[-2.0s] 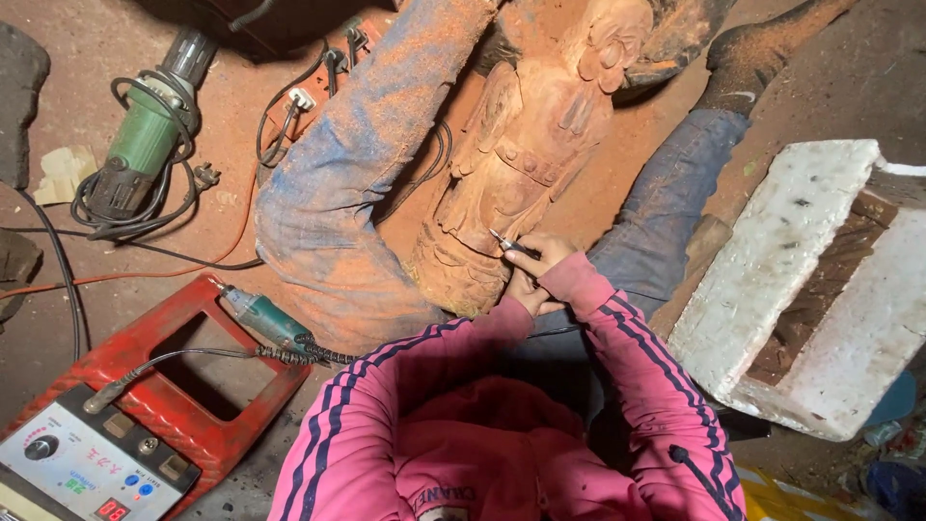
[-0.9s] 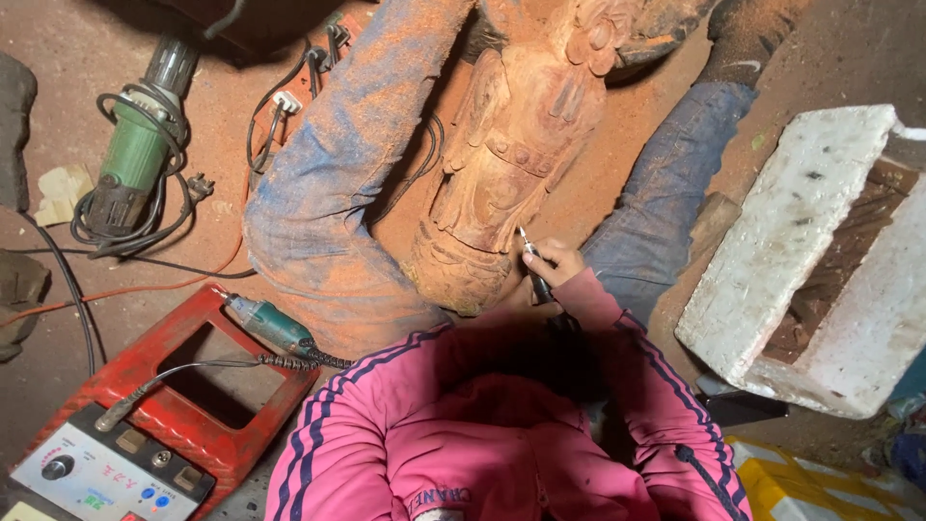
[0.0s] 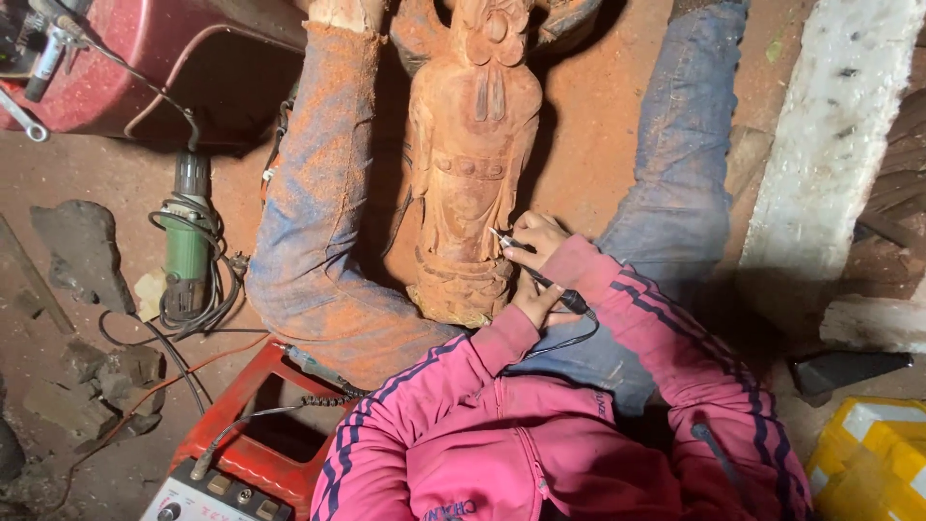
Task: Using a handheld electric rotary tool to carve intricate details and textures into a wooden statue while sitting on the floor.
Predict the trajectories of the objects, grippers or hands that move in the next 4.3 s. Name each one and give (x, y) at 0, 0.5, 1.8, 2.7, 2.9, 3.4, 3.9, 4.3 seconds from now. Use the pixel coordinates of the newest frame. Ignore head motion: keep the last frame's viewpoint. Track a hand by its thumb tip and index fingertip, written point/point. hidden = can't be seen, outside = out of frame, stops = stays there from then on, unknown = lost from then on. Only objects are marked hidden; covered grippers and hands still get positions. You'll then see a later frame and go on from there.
black handheld rotary carving tool: (538, 274) (539, 266) (515, 257) (507, 264) (504, 275) (479, 256) (476, 255) (474, 264)
left hand: (560, 289)/(544, 264) (558, 275)/(542, 252) (529, 271)/(520, 246) (522, 281)/(510, 254) (522, 291)/(510, 263) (488, 275)/(475, 261) (487, 273)/(473, 271) (484, 283)/(471, 282)
right hand: (506, 254)/(521, 254) (505, 244)/(522, 244) (496, 217)/(518, 232) (488, 232)/(505, 240) (484, 240)/(502, 250) (475, 226)/(491, 252) (474, 226)/(492, 255) (472, 234)/(486, 263)

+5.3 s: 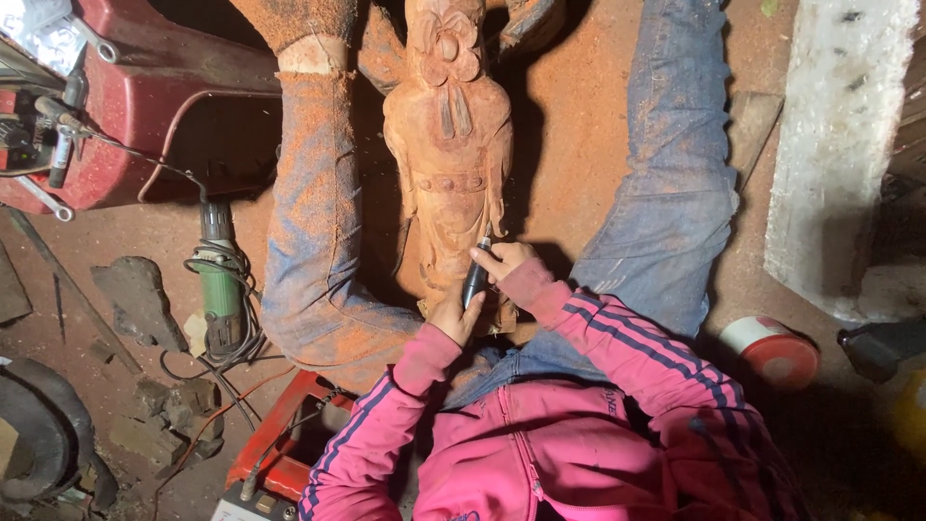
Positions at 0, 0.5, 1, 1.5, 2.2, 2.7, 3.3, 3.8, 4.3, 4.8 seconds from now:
black handheld rotary carving tool: (476, 278) (484, 278) (484, 279) (482, 282) (508, 292) (536, 280) (535, 277) (523, 273) stops
left hand: (486, 297)/(473, 297) (494, 294)/(483, 300) (493, 299)/(480, 304) (492, 300)/(479, 304) (516, 315)/(511, 312) (558, 299)/(547, 284) (558, 290)/(551, 284) (540, 288)/(533, 282) (538, 289)/(531, 284) (546, 293)/(536, 290)
right hand: (472, 253)/(489, 280) (477, 250)/(494, 275) (477, 253)/(495, 278) (475, 255)/(495, 283) (495, 270)/(508, 284) (508, 253)/(531, 263) (506, 244)/(527, 257) (504, 239)/(521, 255) stops

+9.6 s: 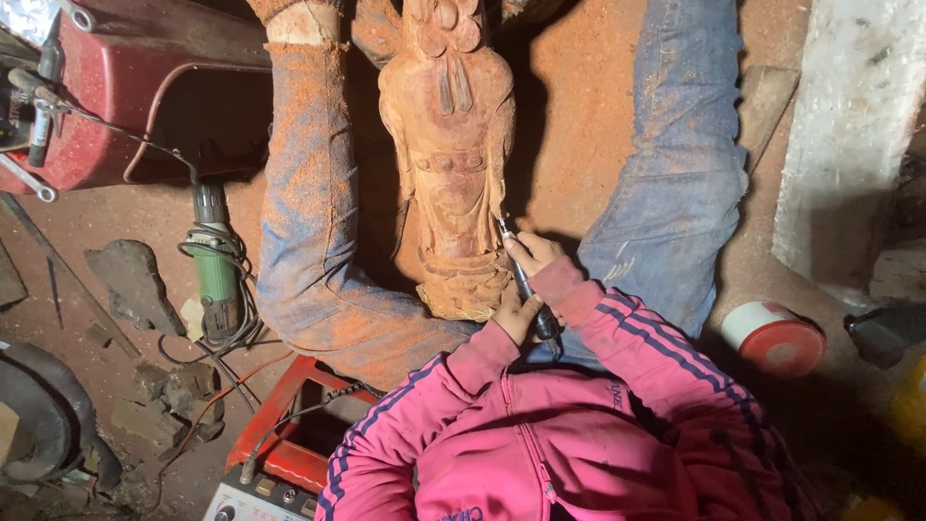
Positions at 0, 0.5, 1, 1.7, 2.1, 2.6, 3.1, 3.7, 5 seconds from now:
black handheld rotary carving tool: (525, 282) (517, 280) (516, 279) (543, 279) (546, 281) (551, 273) (556, 274) (550, 275) (482, 207)
left hand: (547, 296)/(539, 289) (540, 294)/(534, 283) (543, 297)/(535, 282) (557, 290)/(552, 278) (567, 288)/(560, 273) (573, 278)/(562, 260) (579, 276)/(568, 262) (580, 283)/(571, 269) (484, 228)/(475, 183)
right hand: (504, 242)/(517, 261) (495, 239)/(510, 259) (495, 238)/(513, 256) (507, 241)/(529, 255) (508, 246)/(536, 257) (515, 240)/(538, 249) (516, 242)/(538, 250) (522, 233)/(545, 248) (478, 171)/(487, 201)

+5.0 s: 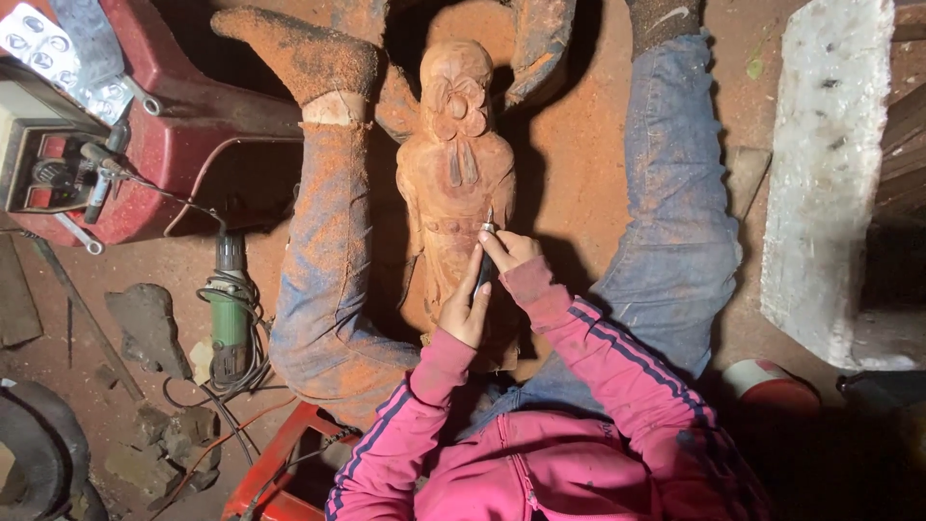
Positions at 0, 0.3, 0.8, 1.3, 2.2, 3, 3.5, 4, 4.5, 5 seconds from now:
black handheld rotary carving tool: (485, 266) (482, 268) (480, 264) (481, 273) (482, 283) (485, 295) (489, 289) (488, 291) (484, 303) (481, 290)
left hand: (486, 287)/(479, 246) (486, 289)/(478, 247) (484, 288)/(478, 247) (485, 292)/(479, 251) (484, 302)/(476, 262) (488, 313)/(479, 273) (494, 308)/(483, 269) (494, 307)/(482, 269) (488, 319)/(477, 280) (484, 310)/(478, 270)
right hand: (482, 232)/(490, 259) (478, 235)/(485, 260) (475, 237)/(488, 265) (476, 246)/(487, 273) (476, 257)/(487, 284) (480, 266)/(493, 293) (482, 260)/(497, 285) (480, 261)/(497, 286) (476, 274)/(495, 298) (475, 262)/(485, 284)

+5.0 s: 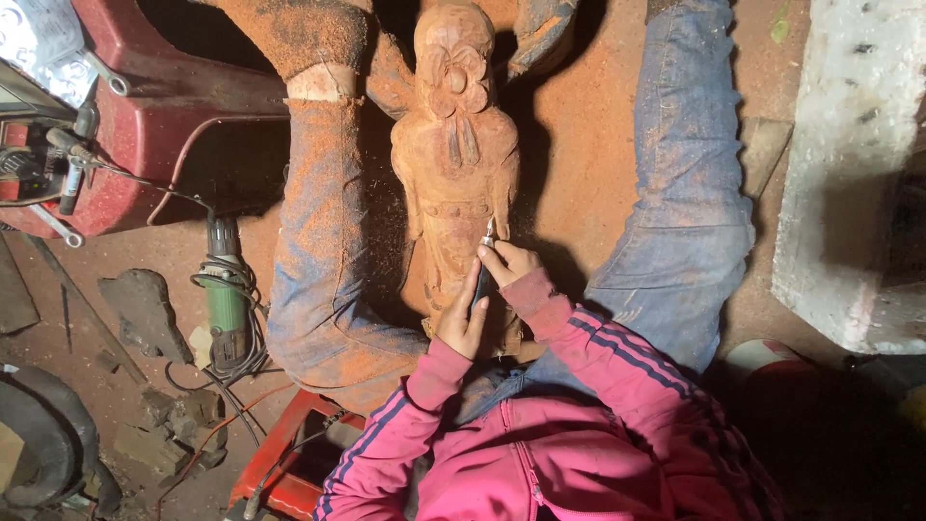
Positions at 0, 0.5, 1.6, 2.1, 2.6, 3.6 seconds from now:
black handheld rotary carving tool: (482, 279) (478, 283) (482, 318) (466, 331) (483, 324) (452, 371)
left hand: (485, 300)/(478, 259) (483, 303)/(475, 260) (498, 341)/(472, 301) (478, 351)/(449, 316) (499, 345)/(473, 306) (471, 389)/(435, 360)
right hand: (474, 251)/(485, 272) (473, 254)/(488, 276) (508, 283)/(507, 296) (517, 277)/(524, 264) (522, 255)/(530, 241) (505, 280)/(532, 221)

